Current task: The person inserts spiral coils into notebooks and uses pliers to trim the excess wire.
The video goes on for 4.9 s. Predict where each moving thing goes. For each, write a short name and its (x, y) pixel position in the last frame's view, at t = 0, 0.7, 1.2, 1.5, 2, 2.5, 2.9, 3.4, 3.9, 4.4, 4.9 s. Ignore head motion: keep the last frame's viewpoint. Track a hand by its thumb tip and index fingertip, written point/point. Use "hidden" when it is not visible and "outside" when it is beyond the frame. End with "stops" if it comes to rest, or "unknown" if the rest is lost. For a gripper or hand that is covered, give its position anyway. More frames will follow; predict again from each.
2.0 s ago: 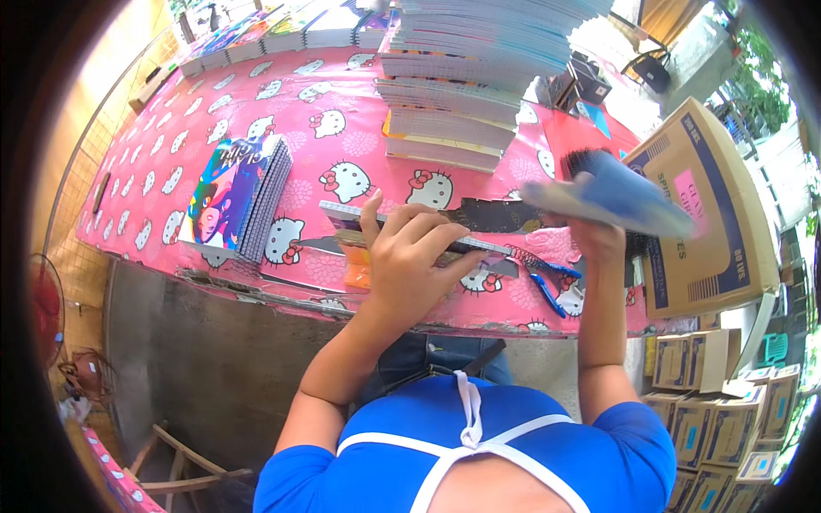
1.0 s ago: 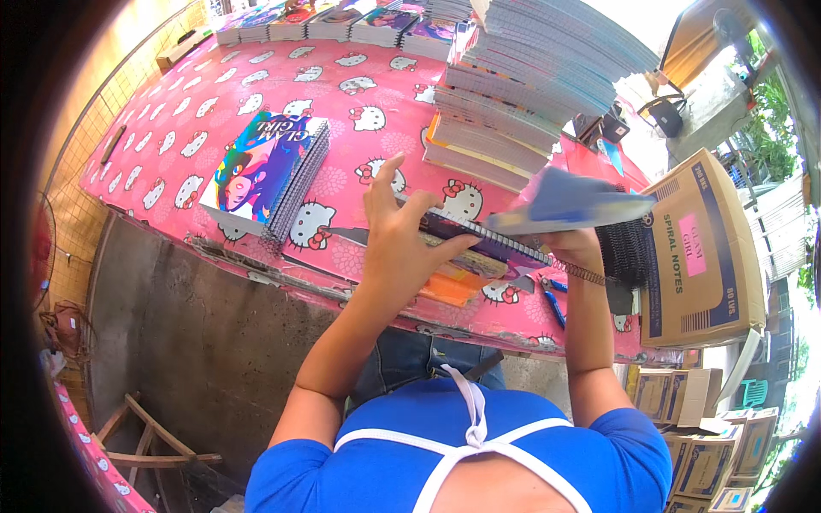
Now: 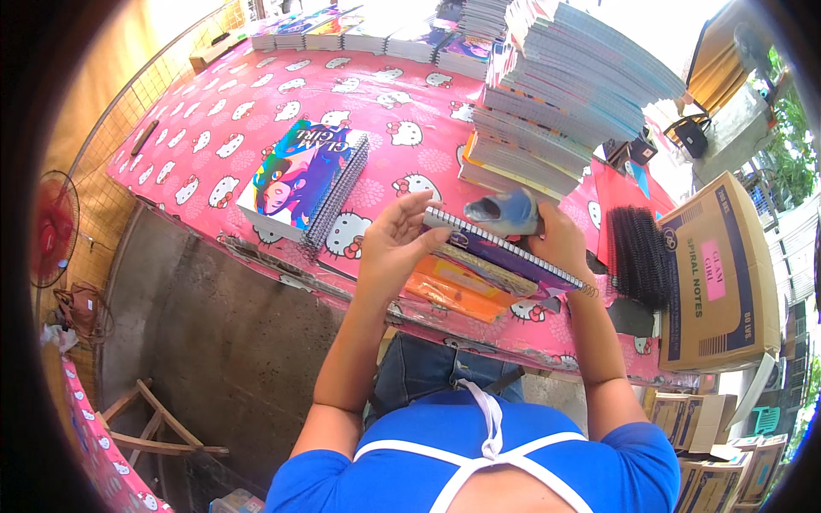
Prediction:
blue camouflage slipper: (503, 213) (512, 232) stops
blue-handled pliers: hidden (576, 320) (513, 337) (594, 297) (622, 313) stops
Glam Girl notebook: (500, 256) (458, 230) (462, 234) (309, 132) (301, 163) stops
Glam Girl notebook: hidden hidden hidden hidden hidden hidden hidden hidden hidden (590, 11) outside
black spiral coil: (509, 246) (525, 249) (530, 252) hidden hidden hidden hidden hidden hidden hidden hidden
left hand: (445, 227)/(439, 207) (490, 304)/(500, 292) (484, 290)/(494, 285) (223, 150)/(214, 169) (213, 191)/(209, 184) (229, 212)/(216, 191) (283, 199)/(271, 178) (304, 202)/(291, 181) (328, 201)/(312, 178) (330, 204)/(317, 180) (338, 171)/(351, 146)
right hand: (530, 237)/(535, 208) (557, 337)/(570, 306) (525, 342)/(504, 336) (579, 306)/(594, 291) (602, 174)/(626, 149) (597, 37)/(598, 21) (582, 18)/outside (555, 0)/outside outside (559, 3)/outside outside

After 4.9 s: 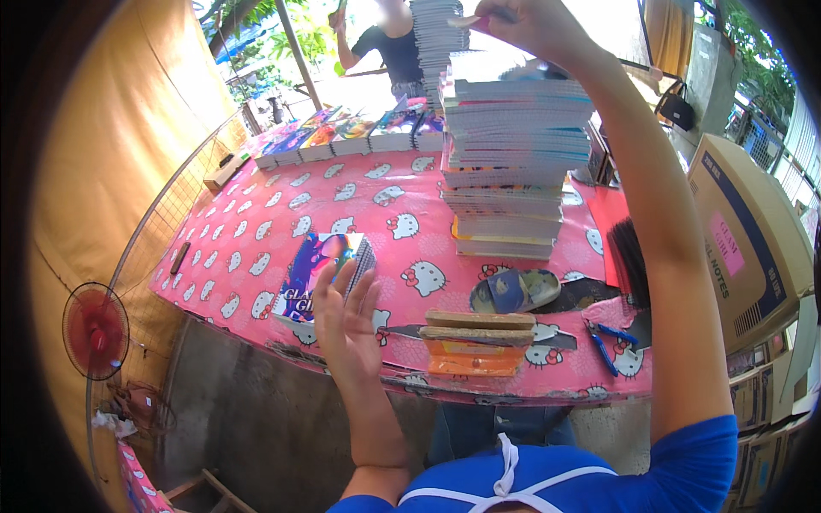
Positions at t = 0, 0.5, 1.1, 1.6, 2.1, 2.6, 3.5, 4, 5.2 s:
blue camouflage slipper: (514, 291) (514, 291) (514, 291) (514, 291) (514, 291) (514, 291) (565, 285) (569, 264) (490, 259)
Glam Girl notebook: (494, 18) (505, 288) (495, 319) (503, 318) (488, 323) (483, 321) (483, 323) (484, 326) (473, 324)
black spiral coil: hidden hidden hidden hidden (576, 317) (572, 320) (571, 326) (554, 321) (490, 314)
left hand: (331, 291)/(337, 270) (457, 301)/(450, 279) (402, 307)/(367, 279) (514, 323)/(484, 278) (534, 326)/(530, 312) (528, 328)/(525, 312) (531, 333)/(519, 321) (490, 328)/(471, 316) (434, 323)/(413, 296)
right hand: (479, 34)/(481, 22) (555, 314)/(574, 271) (537, 357)/(545, 319) (603, 247)/(612, 244) (571, 329)/(572, 308) (561, 325)/(560, 312) (569, 286)/(574, 270) (546, 292)/(540, 274) (486, 288)/(469, 264)

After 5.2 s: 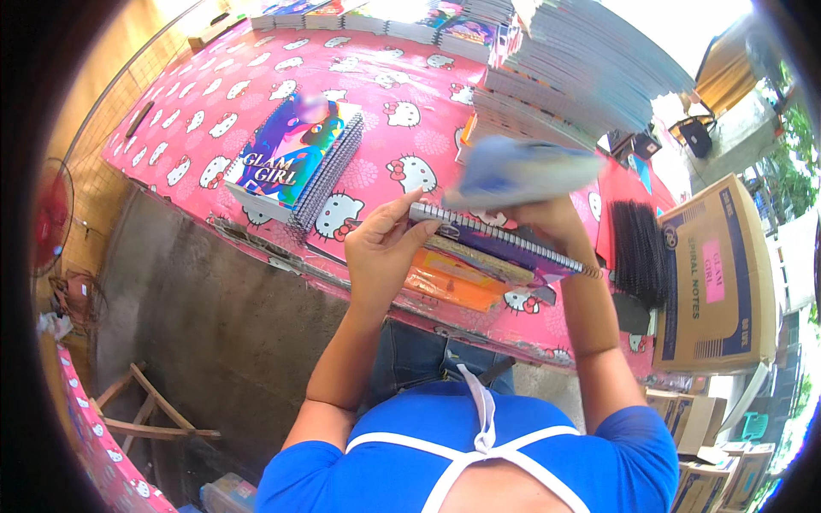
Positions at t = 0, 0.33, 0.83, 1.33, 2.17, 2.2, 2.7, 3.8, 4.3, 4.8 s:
blue camouflage slipper: (523, 176) (500, 209) (508, 209) stops
blue-handled pliers: (580, 309) (580, 309) (562, 315) (518, 339) (573, 291) (573, 291) (585, 294) stops
Glam Girl notebook: (494, 242) (503, 248) (459, 225) (469, 224) (292, 144) stops
black spiral coil: (504, 236) (509, 240) (517, 253) (529, 249) hidden hidden hidden hidden hidden hidden
left hand: (433, 225)/(417, 186) (449, 223)/(436, 199) (477, 302)/(490, 284) (478, 287)/(487, 284) (349, 96)/(352, 94) (349, 97)/(352, 95) (350, 96)/(361, 87) (470, 208)/(480, 196) (469, 207)/(479, 199) (461, 203)/(472, 191)
right hand: (499, 205)/(489, 172) (539, 254)/(553, 210) (562, 329)/(574, 298) (540, 348)/(511, 320) (565, 306)/(583, 285) (565, 306)/(583, 285) (606, 237)/(626, 209) outside outside outside

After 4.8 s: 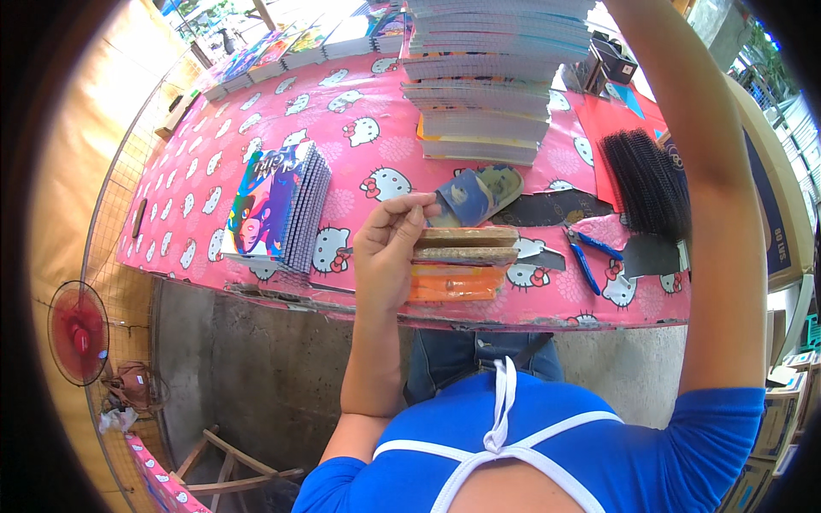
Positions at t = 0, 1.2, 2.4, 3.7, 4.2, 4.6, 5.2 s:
blue camouflage slipper: (475, 196) (475, 196) (475, 196) (475, 196) (475, 196) (468, 181) (561, 169)
Glam Girl notebook: hidden outside (444, 245) (458, 236) (448, 240) (453, 242) (460, 239)
left hand: (414, 210)/(423, 195) outside (358, 233)/(338, 209) (512, 244)/(504, 223) (512, 249)/(505, 232) (515, 245)/(495, 226) (465, 238)/(442, 213)
right hand: outside outside (585, 181)/(581, 176) (551, 242)/(547, 227) (539, 248)/(534, 231) (509, 199)/(503, 175) (532, 206)/(519, 176)

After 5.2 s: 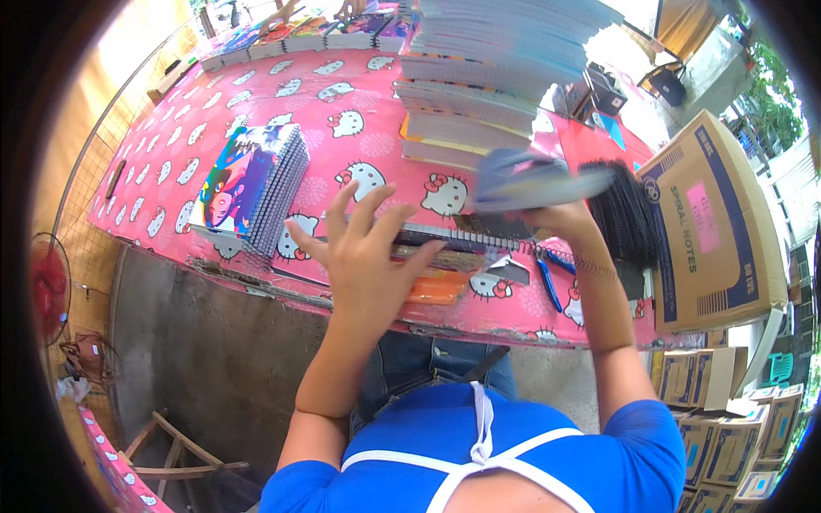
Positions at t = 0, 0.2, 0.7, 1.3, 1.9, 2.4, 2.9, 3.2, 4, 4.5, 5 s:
blue camouflage slipper: (539, 183) (479, 184) (460, 162) (406, 175) (442, 200) stops
blue-handled pliers: (549, 271) (549, 271) hidden hidden (551, 277) (483, 315) (545, 277) (548, 283) stops
Glam Girl notebook: (430, 240) (436, 235) (438, 231) (443, 230) (370, 200) (389, 224) (257, 150) (241, 174) stops
black spiral coil: (529, 249) (503, 238) (451, 228) (432, 222) (432, 205) (447, 234) (190, 132) hidden hidden hidden hidden
left hand: (434, 240)/(415, 211) (419, 245)/(399, 221) (390, 230)/(362, 206) (357, 233)/(341, 204) (407, 296)/(412, 289) (422, 289)/(425, 278) (163, 185)/(163, 205) (191, 197)/(189, 206) (232, 210)/(212, 190) (278, 223)/(261, 198) (287, 227)/(272, 204)
right hand: (505, 217)/(496, 186) (485, 204)/(487, 183) (450, 206)/(441, 176) (426, 200)/(410, 170) (555, 295)/(566, 268) (485, 338)/(480, 296) (545, 291)/(558, 264) (551, 244)/(561, 211) outside outside outside

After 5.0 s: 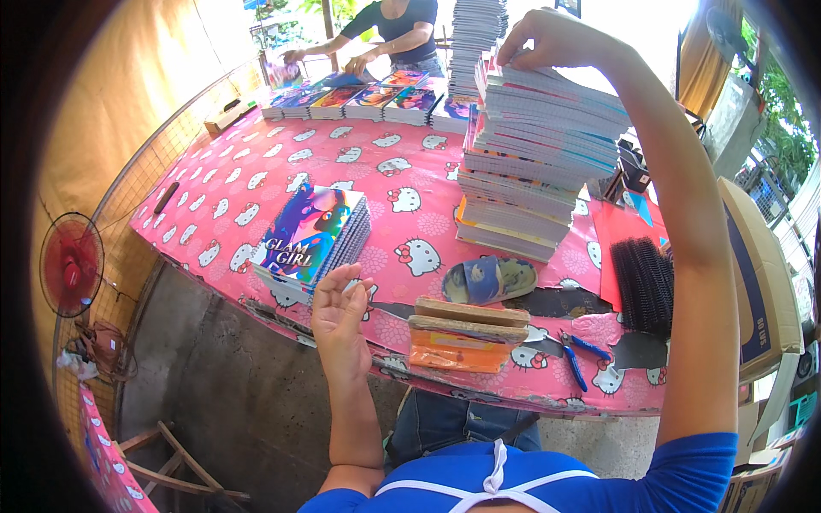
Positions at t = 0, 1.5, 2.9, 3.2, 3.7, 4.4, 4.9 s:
Glam Girl notebook: hidden (561, 73) (523, 281) (482, 307) (465, 313) (470, 312) (478, 314)
black spiral coil: hidden hidden hidden hidden hidden (577, 301) (573, 327)
left hand: (360, 290)/(346, 268) (362, 291)/(349, 270) (453, 277)/(448, 240) (439, 295)/(409, 245) (401, 266)/(391, 249) (531, 337)/(538, 293) (528, 329)/(529, 317)
right hand: (520, 67)/(503, 61) (516, 67)/(501, 62) (560, 316)/(561, 291) (519, 350)/(522, 324) (605, 267)/(606, 265) (577, 312)/(570, 295) (560, 335)/(564, 318)

